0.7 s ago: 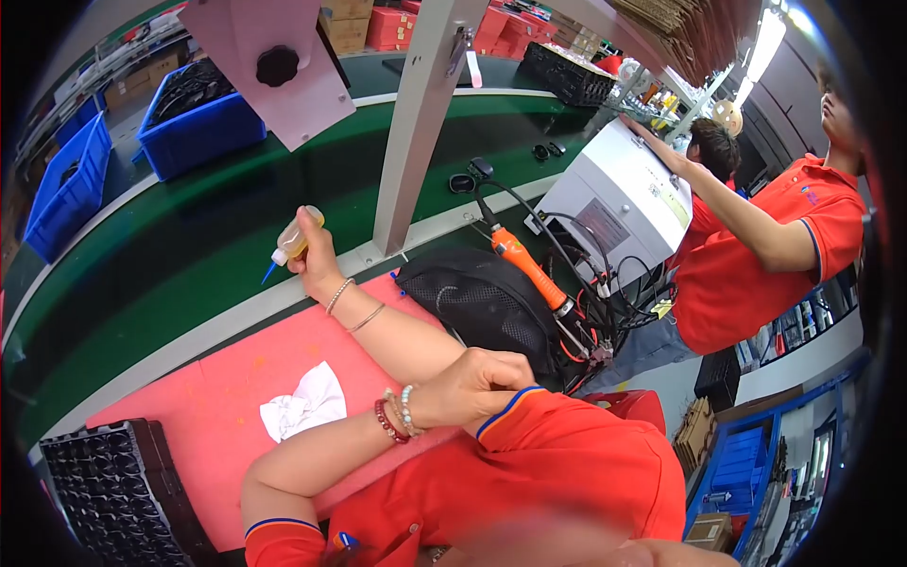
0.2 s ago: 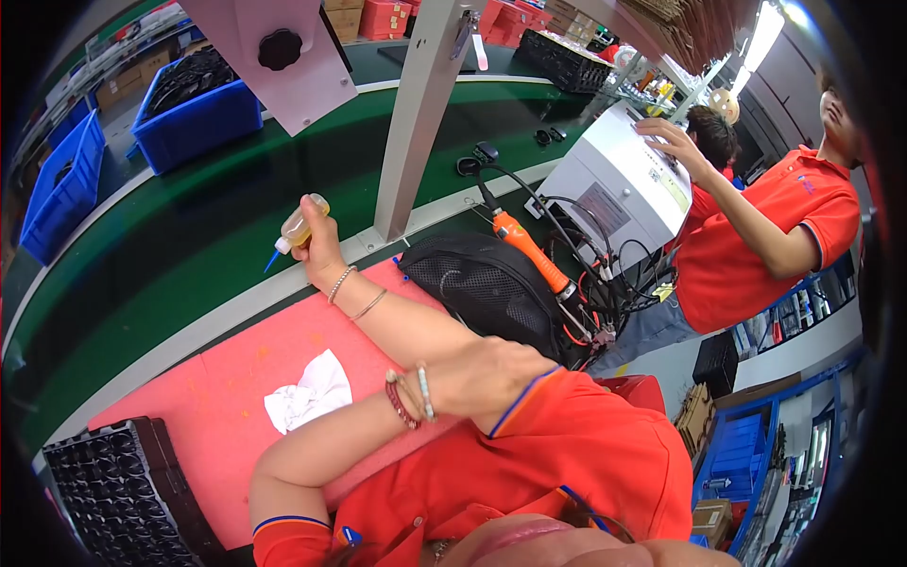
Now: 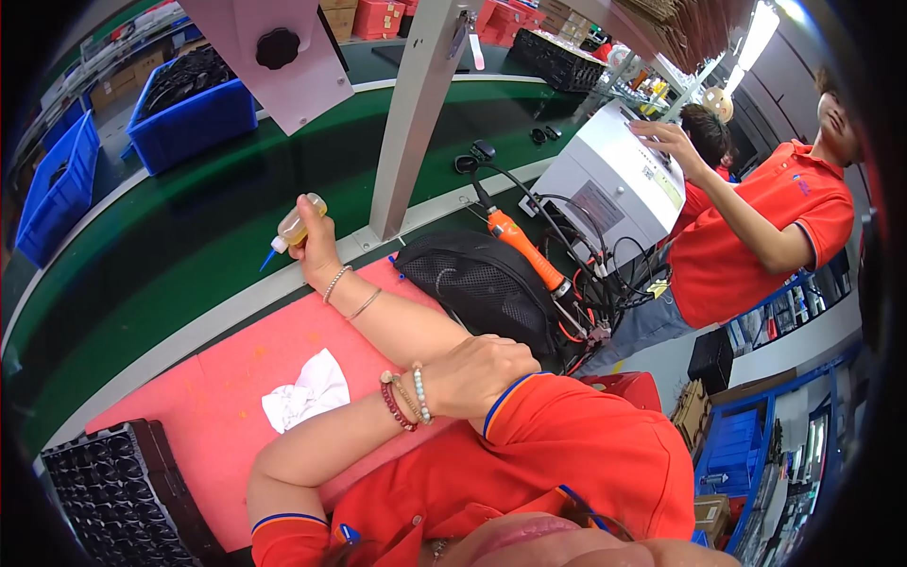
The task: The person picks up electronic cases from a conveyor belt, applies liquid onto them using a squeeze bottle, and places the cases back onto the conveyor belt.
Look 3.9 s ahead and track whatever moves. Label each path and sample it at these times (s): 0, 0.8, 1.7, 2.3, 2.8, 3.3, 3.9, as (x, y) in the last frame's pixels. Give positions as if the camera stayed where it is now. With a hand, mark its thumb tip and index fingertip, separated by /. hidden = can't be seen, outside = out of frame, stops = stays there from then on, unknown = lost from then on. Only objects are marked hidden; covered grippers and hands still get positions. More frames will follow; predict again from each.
left hand: (525, 393)/(531, 374) (554, 460)/(590, 416) (520, 356)/(508, 343) (551, 370)/(536, 358) (537, 364)/(539, 351) (528, 363)/(519, 349) (529, 362)/(526, 359)
right hand: (305, 197)/(295, 217) (301, 199)/(292, 223) (309, 183)/(295, 205) (310, 187)/(298, 196) (303, 190)/(294, 210) (307, 189)/(292, 214) (305, 187)/(299, 206)

